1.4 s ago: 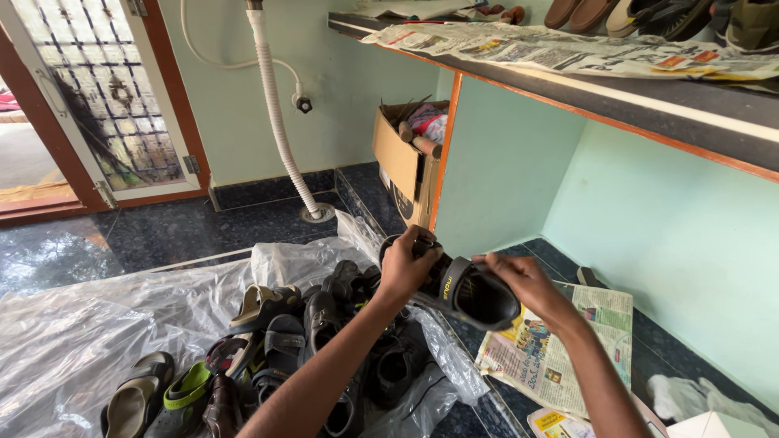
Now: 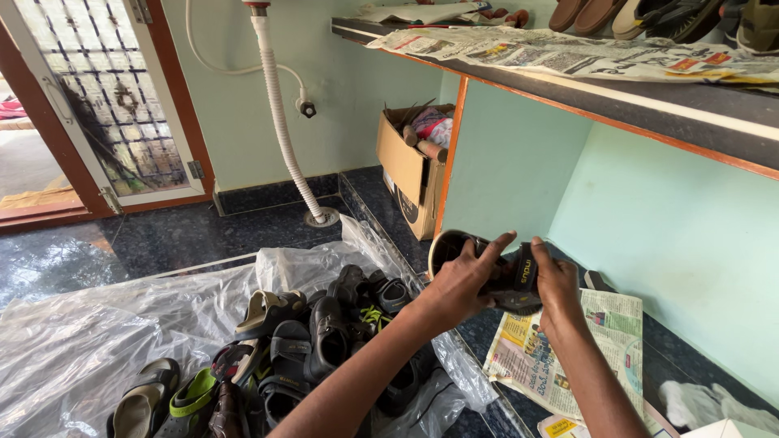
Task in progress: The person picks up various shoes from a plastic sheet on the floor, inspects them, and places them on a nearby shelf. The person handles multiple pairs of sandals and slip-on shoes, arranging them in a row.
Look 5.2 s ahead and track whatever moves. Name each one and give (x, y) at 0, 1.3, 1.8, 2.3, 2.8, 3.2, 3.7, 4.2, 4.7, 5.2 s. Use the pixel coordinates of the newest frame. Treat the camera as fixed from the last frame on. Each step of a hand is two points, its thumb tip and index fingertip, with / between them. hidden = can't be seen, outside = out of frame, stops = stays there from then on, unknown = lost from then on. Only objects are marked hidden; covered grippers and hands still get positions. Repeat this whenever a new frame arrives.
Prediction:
black sandal with yellow accents: (493, 275) (480, 263) (476, 252) (450, 237) (429, 231) (460, 226) (501, 271) (532, 276) (541, 264) (443, 219)
left hand: (492, 304)/(509, 229) (467, 274)/(468, 200) (451, 261)/(473, 185) (434, 229)/(453, 180) (409, 203)/(391, 182) (438, 204)/(425, 184) (504, 227)/(504, 200) (548, 243)/(547, 201) (496, 336)/(484, 271) (413, 265)/(387, 203)
right hand: (536, 242)/(523, 260) (488, 277)/(512, 283) (503, 282)/(519, 276) (500, 275)/(494, 249) (458, 286)/(445, 270) (469, 287)/(456, 246) (521, 274)/(532, 208) (548, 269)/(568, 243) (555, 236)/(542, 239) (473, 236)/(469, 212)

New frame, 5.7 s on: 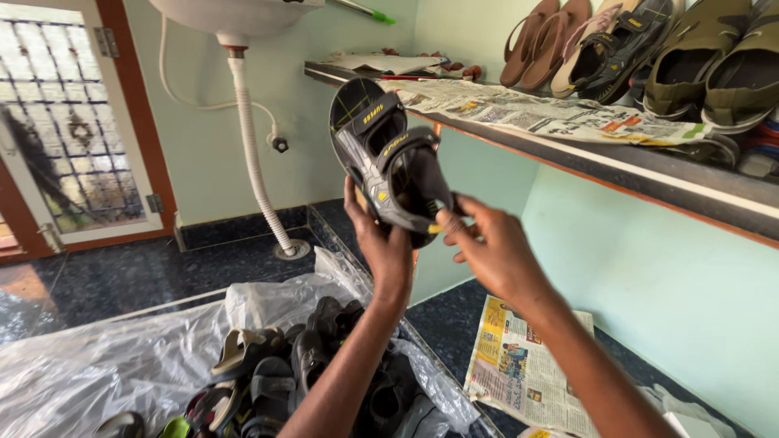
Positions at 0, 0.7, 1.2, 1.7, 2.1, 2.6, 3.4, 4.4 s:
black sandal with yellow accents: (389, 163) (549, 35) (550, 55) (556, 46) (583, 24) outside (572, 27) (569, 27)
left hand: (403, 205)/(349, 179) (512, 95)/(481, 33) (513, 94)/(494, 47) (521, 93)/(499, 45) (532, 70)/(524, 31) outside (533, 86)/(527, 49) (530, 95)/(529, 66)
right hand: (437, 219)/(437, 203) (566, 73)/(571, 76) (570, 72)/(561, 85) (573, 65)/(569, 86) (588, 43)/(577, 68) outside (553, 62)/(572, 38) (561, 50)/(547, 37)

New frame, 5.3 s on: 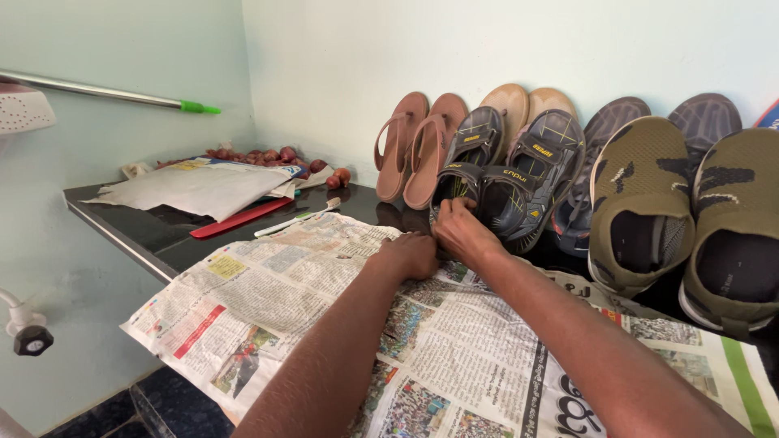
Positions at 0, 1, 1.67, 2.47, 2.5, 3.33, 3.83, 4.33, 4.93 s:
left hand: (431, 266)/(428, 253) (423, 239)/(420, 222) (411, 242)/(400, 228) (490, 382)/(461, 341) (492, 385)/(464, 339) outside/(485, 400) outside unknown
right hand: (452, 232)/(455, 218) (454, 236)/(458, 221) (442, 243)/(448, 238) (532, 435)/(522, 385) outside/(523, 386) (623, 417)/(603, 402) (674, 397)/(671, 407) unknown

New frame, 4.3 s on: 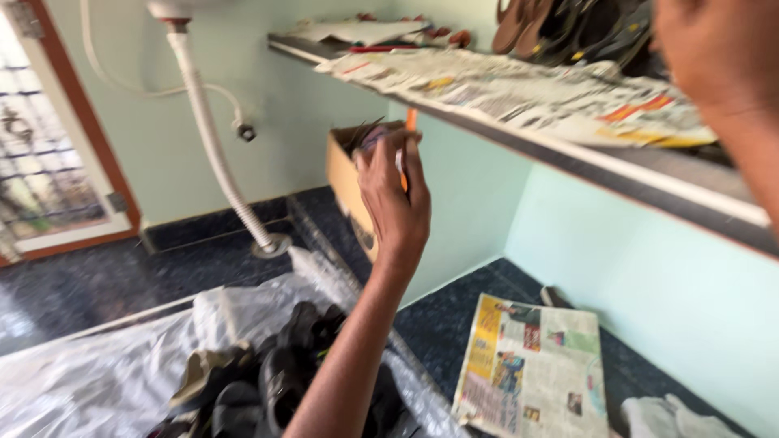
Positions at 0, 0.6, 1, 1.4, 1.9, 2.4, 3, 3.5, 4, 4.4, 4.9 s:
grey SPORTS strap sandal: hidden (347, 328) (347, 328) (347, 328) (347, 328) (347, 328) (347, 328) (341, 326) (354, 324) (426, 314) (457, 289)
left hand: (407, 142)/(406, 136) (283, 317)/(274, 314) (222, 402)/(226, 399) (187, 422)/(186, 419) (213, 396)/(212, 393) (273, 353)/(273, 350) (313, 354)/(307, 349) (312, 353)/(304, 349) (313, 344)/(308, 340) (388, 304)/(409, 320) (441, 288)/(457, 291)

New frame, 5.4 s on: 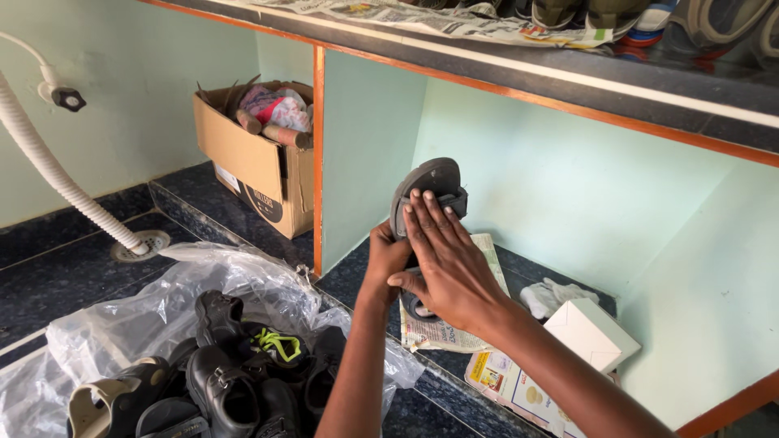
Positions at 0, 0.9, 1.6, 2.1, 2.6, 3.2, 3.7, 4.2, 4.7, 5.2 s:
grey SPORTS strap sandal: (426, 237) (422, 259) (417, 279) (407, 270) (401, 264) (350, 238) (346, 242) (358, 227) (415, 258) (462, 219)
left hand: (421, 230)/(425, 220) (424, 234)/(418, 227) (431, 267)/(429, 242) (411, 248)/(411, 230) (390, 233)/(390, 213) (327, 222)/(319, 218) (324, 229)/(324, 220) (336, 211)/(328, 203) (396, 231)/(385, 217) (424, 301)/(404, 251)
right hand: (393, 275)/(415, 202) (438, 254)/(432, 194) (519, 252)/(482, 214) (486, 266)/(444, 241) (450, 283)/(416, 264) (388, 276)/(390, 244) (365, 335)/(350, 299) (406, 311)/(367, 316) (422, 233)/(431, 224) (491, 203)/(496, 207)

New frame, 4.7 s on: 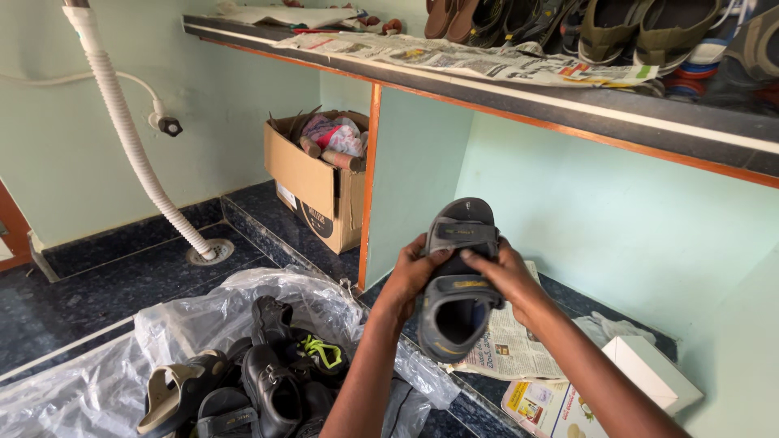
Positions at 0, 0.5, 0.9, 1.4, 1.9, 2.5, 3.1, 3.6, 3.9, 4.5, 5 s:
grey SPORTS strap sandal: (460, 277) (509, 243) (523, 228) (500, 247) (509, 236) (516, 243) (571, 259) (553, 260) (512, 262) (451, 117) outside
left hand: (445, 248)/(435, 235) (469, 314)/(452, 267) (518, 332)/(506, 286) (519, 331)/(512, 280) (512, 293)/(468, 263) (494, 288)/(476, 286) (515, 295)/(506, 270) (527, 287)/(510, 259) (506, 253)/(495, 241) (410, 113)/(418, 105) outside
right hand: (469, 252)/(478, 244) (538, 228)/(543, 232) (555, 214)/(578, 217) (523, 224)/(546, 213) (530, 227)/(557, 215) (530, 229)/(562, 205) (595, 242)/(613, 232) (569, 236)/(572, 216) (532, 239)/(541, 199) (529, 132)/(505, 98) outside

